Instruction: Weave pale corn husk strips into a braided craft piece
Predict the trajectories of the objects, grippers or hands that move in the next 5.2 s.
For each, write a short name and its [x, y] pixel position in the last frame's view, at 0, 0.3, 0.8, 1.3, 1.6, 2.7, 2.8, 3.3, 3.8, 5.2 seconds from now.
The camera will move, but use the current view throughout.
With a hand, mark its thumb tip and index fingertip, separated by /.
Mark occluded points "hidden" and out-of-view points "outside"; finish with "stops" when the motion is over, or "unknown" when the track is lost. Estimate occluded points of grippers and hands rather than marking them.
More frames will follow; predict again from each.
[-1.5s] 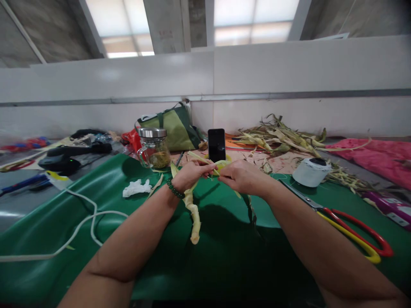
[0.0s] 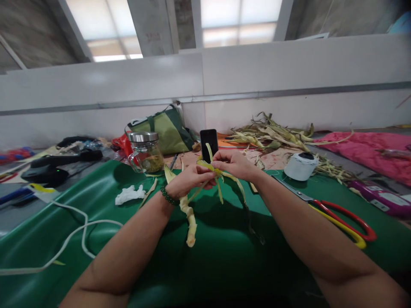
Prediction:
pale corn husk strip braid: [215, 170] [213, 170] [214, 174] [212, 174] [211, 172] [211, 174] [211, 177] [210, 157] [205, 156] [202, 159]
left hand: [221, 175]/[217, 181] [221, 181]/[216, 183] [219, 184]/[217, 181] [221, 176]/[219, 180] [221, 180]/[218, 181] [211, 172]/[209, 174] [211, 175]/[210, 176] [205, 158]/[204, 169] [202, 155]/[206, 152] [202, 151]/[206, 160]
right hand: [211, 165]/[213, 167] [211, 163]/[214, 168] [218, 176]/[219, 176] [213, 173]/[214, 174] [214, 169]/[214, 172] [217, 160]/[219, 160] [216, 165]/[214, 164] [216, 160]/[217, 164] [208, 160]/[211, 164] [207, 167]/[209, 176]

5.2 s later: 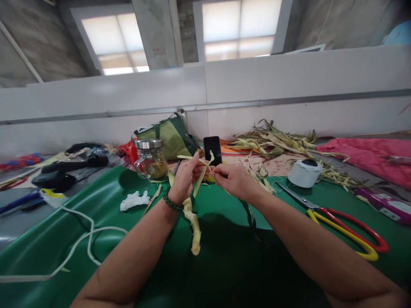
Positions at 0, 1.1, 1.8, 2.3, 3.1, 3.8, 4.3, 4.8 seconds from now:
pale corn husk strip braid: [207, 165] [209, 170] [213, 174] [204, 167] [212, 169] [209, 168] [213, 173] [214, 181]
left hand: [207, 158]/[211, 166] [217, 170]/[211, 176] [220, 172]/[215, 180] [210, 168]/[211, 169] [215, 173]/[214, 175] [213, 168]/[212, 168] [216, 169]/[216, 177] [224, 193]/[217, 195]
right hand: [212, 173]/[213, 182] [218, 172]/[220, 178] [221, 169]/[223, 174] [233, 141]/[227, 158] [215, 177]/[215, 180] [216, 172]/[213, 173] unknown

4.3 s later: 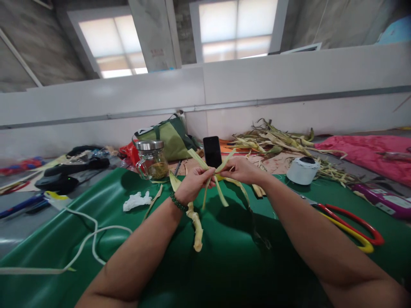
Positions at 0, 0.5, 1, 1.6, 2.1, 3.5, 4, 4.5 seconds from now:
pale corn husk strip braid: [213, 172] [214, 180] [211, 172] [209, 170] stops
left hand: [216, 169]/[216, 176] [225, 191]/[217, 194] [208, 172]/[209, 179] [205, 170]/[210, 171] [212, 170]/[213, 161] [216, 168]/[217, 164] stops

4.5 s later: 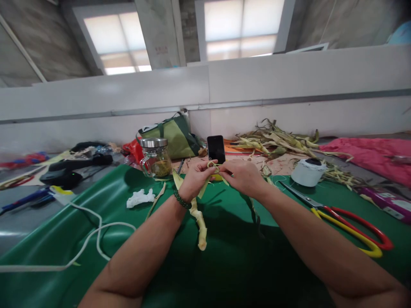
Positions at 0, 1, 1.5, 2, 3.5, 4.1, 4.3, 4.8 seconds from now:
left hand: [222, 168]/[221, 162] [222, 171]/[222, 164] [224, 173]/[223, 169] [214, 170]/[215, 165] [221, 173]/[223, 174] [222, 170]/[222, 167] stops
right hand: [221, 171]/[222, 174] [215, 170]/[216, 173] [219, 163]/[226, 170] [223, 169]/[215, 171] [222, 167]/[221, 171] [221, 168]/[222, 174] [221, 169]/[223, 174] [228, 171]/[224, 163]

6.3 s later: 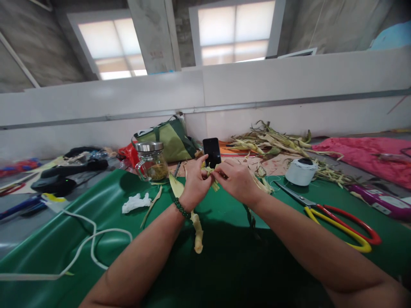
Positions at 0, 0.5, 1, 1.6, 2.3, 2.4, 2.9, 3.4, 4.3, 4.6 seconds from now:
pale corn husk strip braid: [211, 174] [219, 177] [218, 180] [213, 170] [211, 168] [211, 168] [212, 168] [209, 167] [212, 172] [211, 173]
left hand: [214, 174]/[210, 155] [220, 182]/[214, 154] [232, 192]/[226, 198] [220, 176]/[220, 175] [219, 171]/[217, 171] [218, 171]/[216, 170] [220, 173]/[218, 173] [217, 169]/[217, 168] [221, 173]/[220, 173] [220, 176]/[220, 174]
right hand: [214, 171]/[216, 176] [217, 174]/[217, 178] [218, 162]/[215, 166] [225, 153]/[228, 163] [224, 153]/[229, 162] [231, 145]/[236, 155] [222, 153]/[226, 163] [211, 177]/[220, 186] [222, 171]/[224, 176] [224, 169]/[225, 173]

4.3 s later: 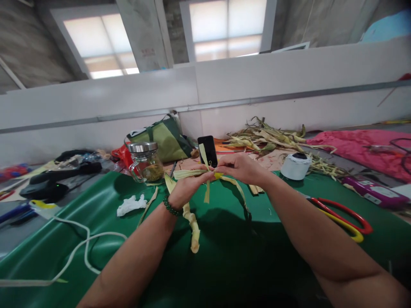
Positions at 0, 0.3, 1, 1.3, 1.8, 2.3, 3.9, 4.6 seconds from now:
left hand: [215, 172]/[215, 171] [215, 174]/[215, 172] [223, 178]/[225, 178] [223, 180]/[222, 177] [215, 171]/[216, 168] [225, 182]/[226, 186] [210, 165]/[211, 161] [206, 162]/[205, 160]
right hand: [216, 169]/[219, 174] [219, 166]/[220, 170] [214, 169]/[215, 172] [215, 165]/[217, 169] [216, 166]/[226, 172] [213, 173]/[216, 175] [206, 175]/[216, 184] [206, 179]/[211, 187]

